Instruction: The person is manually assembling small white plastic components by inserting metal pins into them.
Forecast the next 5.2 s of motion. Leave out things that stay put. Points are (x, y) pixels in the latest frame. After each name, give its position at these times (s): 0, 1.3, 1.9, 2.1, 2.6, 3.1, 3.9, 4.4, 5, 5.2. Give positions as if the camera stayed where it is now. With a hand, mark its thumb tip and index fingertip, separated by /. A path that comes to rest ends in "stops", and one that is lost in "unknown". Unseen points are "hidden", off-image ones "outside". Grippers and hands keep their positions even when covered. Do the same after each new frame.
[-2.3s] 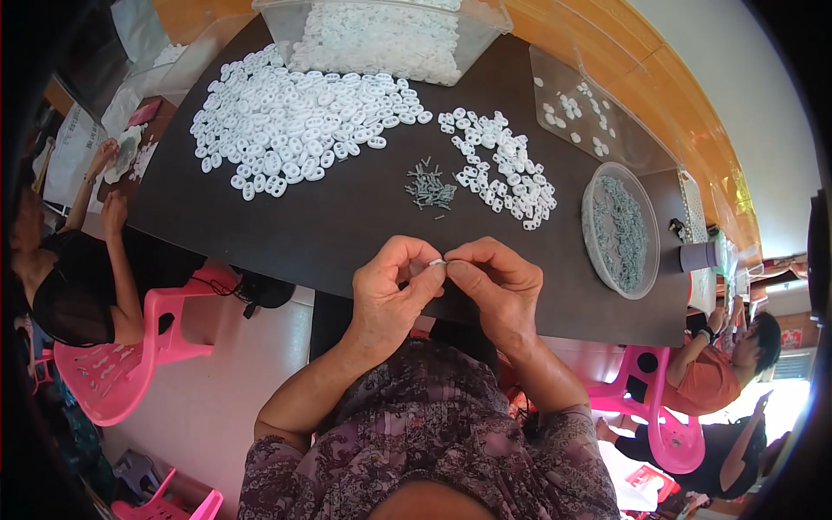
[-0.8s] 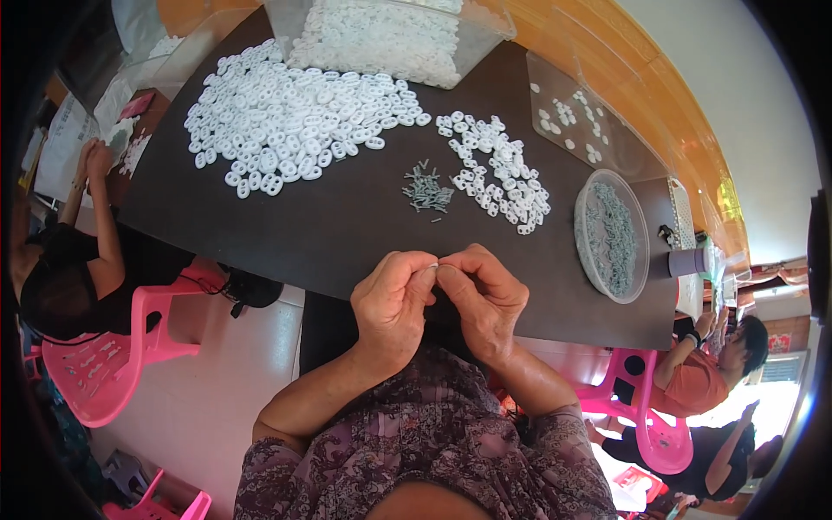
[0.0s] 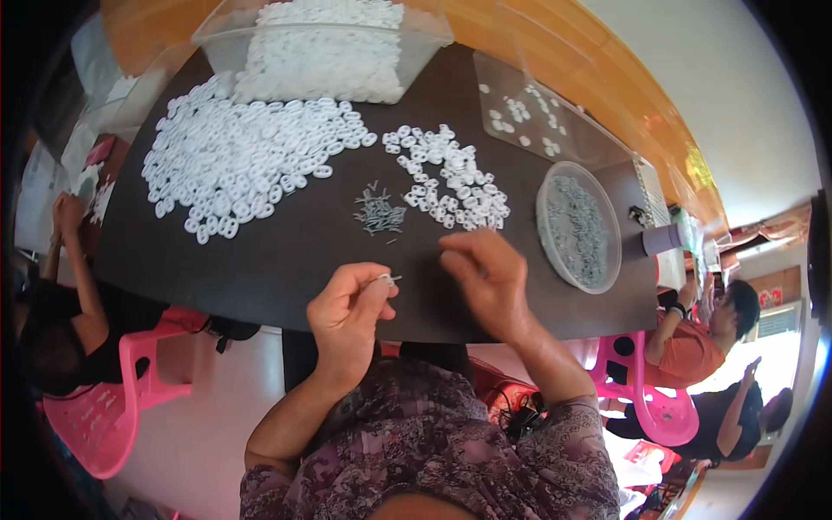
white oval plastic shell: hidden hidden hidden hidden (467, 184) (456, 202) (402, 279) (411, 279) (402, 276) (399, 276)
right hand: (451, 257)/(451, 245) (500, 200)/(490, 189) (465, 192)/(459, 181) (464, 190)/(455, 181) (477, 189)/(470, 181) (464, 206)/(463, 198) (413, 285)/(403, 269) (416, 277)/(409, 263) (411, 273)/(403, 261) (408, 273)/(402, 263)

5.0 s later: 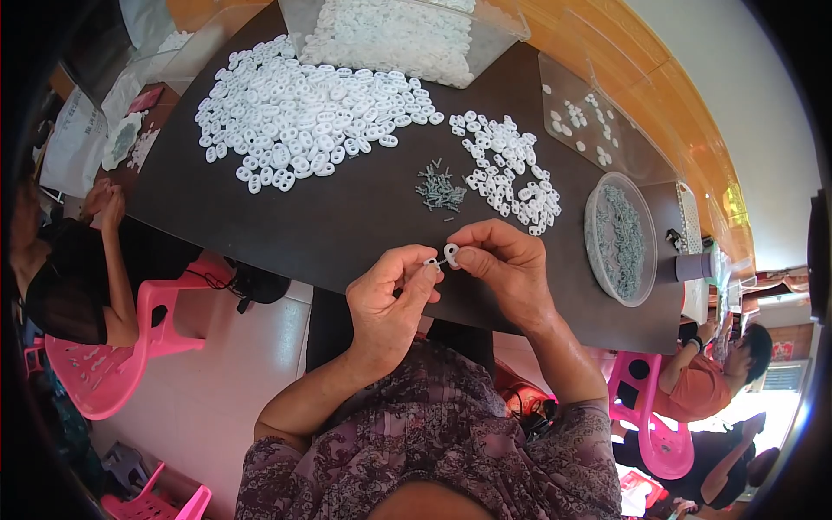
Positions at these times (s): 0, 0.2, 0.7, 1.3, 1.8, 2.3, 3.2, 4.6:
small white plastic insert: (430, 263) (429, 262) (433, 261) (436, 252) (447, 258) (425, 264) (428, 272) (421, 280)
white oval plastic shell: (451, 255) (449, 254) (446, 255) (441, 251) (450, 256) (429, 261) (432, 270) (424, 279)
left hand: (432, 270)/(434, 254) (432, 268)/(431, 254) (434, 266)/(434, 251) (429, 260)/(430, 233) (435, 263)/(442, 239) (419, 268)/(423, 243) (424, 278)/(423, 250) (407, 280)/(414, 269)
right hand: (460, 252)/(454, 240) (458, 252)/(453, 241) (456, 257)/(451, 242) (448, 271)/(446, 242) (447, 275)/(452, 244) (428, 278)/(433, 247) (425, 286)/(438, 253) (413, 297)/(430, 261)

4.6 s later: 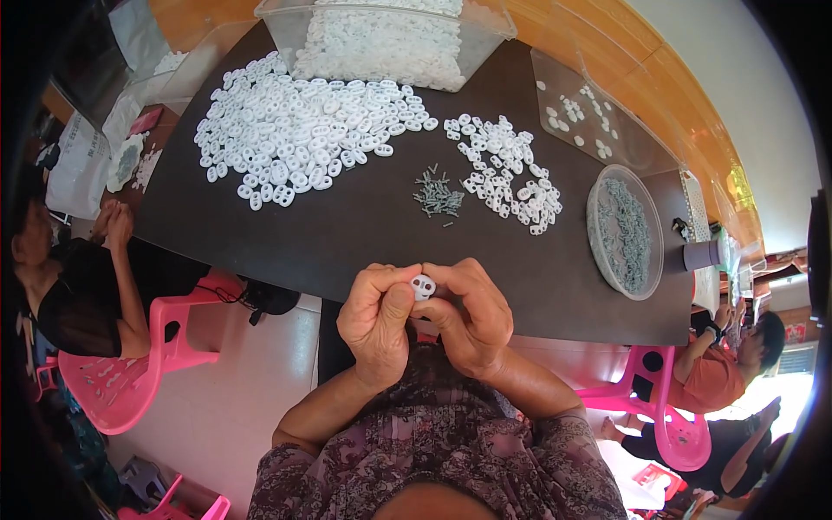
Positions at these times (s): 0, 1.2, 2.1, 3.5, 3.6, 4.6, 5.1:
left hand: (407, 287)/(414, 276) (410, 294)/(417, 284) (411, 305)/(414, 289) (443, 234)/(445, 236) (444, 232)/(445, 234) (486, 210)/(489, 205) (490, 226)/(496, 218)
right hand: (415, 303)/(429, 268) (417, 297)/(431, 276) (415, 310)/(426, 288) (635, 100)/(638, 93) (636, 101)/(638, 93) (526, 262)/(528, 257) (515, 259)/(519, 255)

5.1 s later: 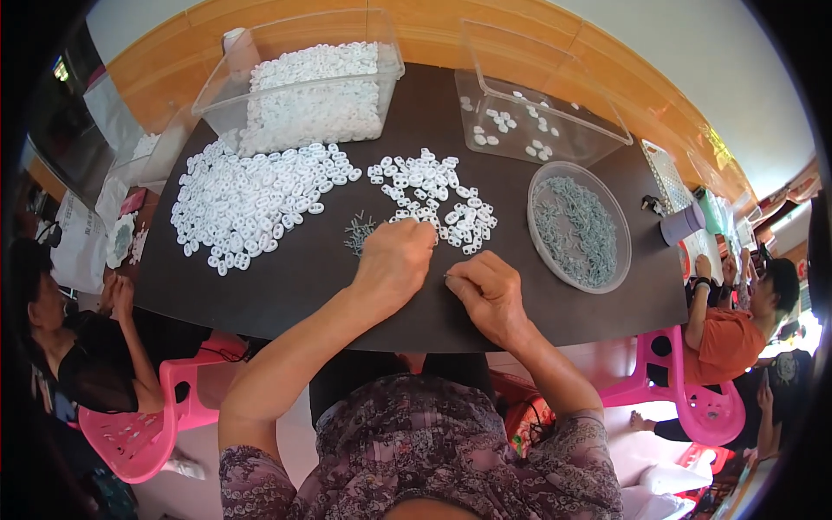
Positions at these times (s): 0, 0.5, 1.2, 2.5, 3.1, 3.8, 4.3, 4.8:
small grey metal pin: (446, 274) (409, 299) (391, 306) (383, 300) (381, 284) (379, 292) (381, 295) (371, 291)
small white plastic insert: hidden (395, 295) (383, 306) (378, 299) (371, 286) (369, 292) (372, 296) (362, 296)
white oval plastic shell: hidden hidden hidden hidden hidden (487, 201) (472, 205) (384, 278)
left hand: (423, 255)/(425, 246) (400, 302)/(397, 290) (384, 308)/(385, 300) (379, 303)/(379, 293) (371, 289)/(374, 278) (370, 296)/(372, 282) (374, 301)/(374, 286) (365, 301)/(365, 283)
right hand: (453, 280)/(455, 275) (419, 304)/(419, 297) (402, 310)/(402, 307) (388, 303)/(390, 301) (430, 246)/(426, 242) (495, 199)/(492, 191) (480, 211)/(480, 200) (394, 274)/(387, 264)

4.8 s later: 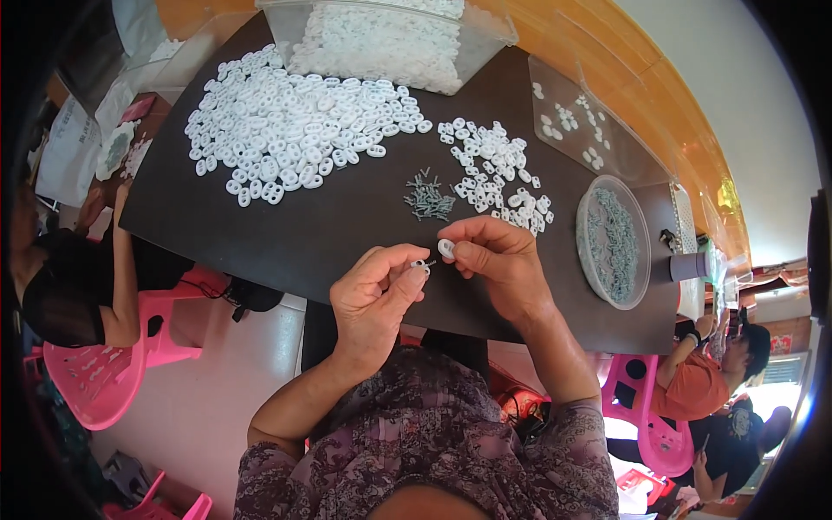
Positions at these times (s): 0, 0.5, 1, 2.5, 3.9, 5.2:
small white plastic insert: (420, 265) (418, 273) hidden (419, 276) (416, 286) (412, 293)
white oval plastic shell: (446, 250) (438, 253) (432, 260) (424, 271) (419, 284) (414, 292)
right hand: (458, 248)/(448, 235) (451, 253)/(441, 240) (444, 259)/(438, 246) (423, 289)/(428, 257) (415, 291)/(427, 265) (411, 293)/(422, 277)

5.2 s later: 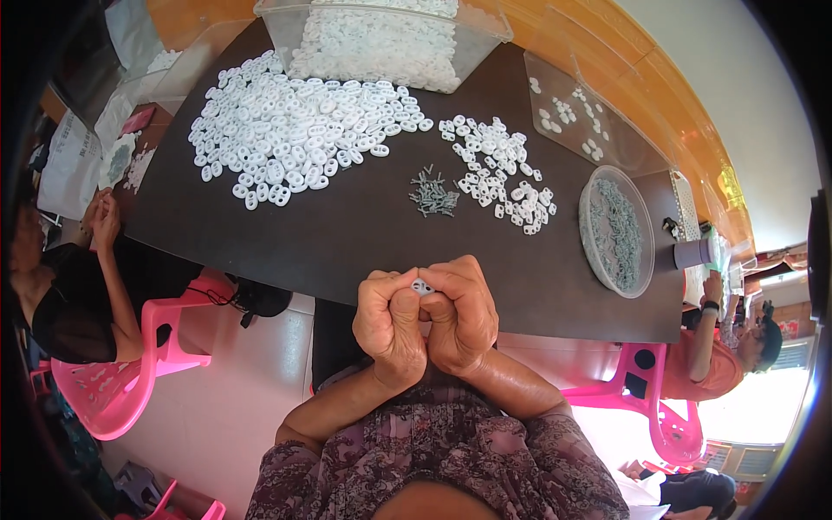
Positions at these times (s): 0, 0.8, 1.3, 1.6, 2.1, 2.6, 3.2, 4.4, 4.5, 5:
small white plastic insert: (420, 287) (645, 92) hidden hidden hidden hidden hidden hidden hidden hidden
white oval plastic shell: (422, 286) (645, 92) hidden hidden hidden hidden hidden hidden hidden hidden
small grey metal pin: hidden hidden hidden hidden (439, 228) (439, 234) (471, 239) (532, 249) stops
left hand: (409, 291)/(414, 277) (412, 227)/(421, 214) (409, 230)/(419, 215) (414, 232)/(424, 218) (425, 234)/(435, 221) (432, 237)/(430, 239) (438, 230)/(437, 223) (488, 229)/(490, 221) (487, 232)/(490, 224) (493, 240)/(496, 229)
right hand: (419, 287)/(430, 270) (645, 97)/(648, 87) (558, 155)/(555, 143) (458, 219)/(461, 213) (452, 230)/(455, 227) (448, 241)/(446, 237) (476, 242)/(480, 224) (539, 253)/(542, 246) (537, 253)/(542, 246) (532, 250)/(538, 243)

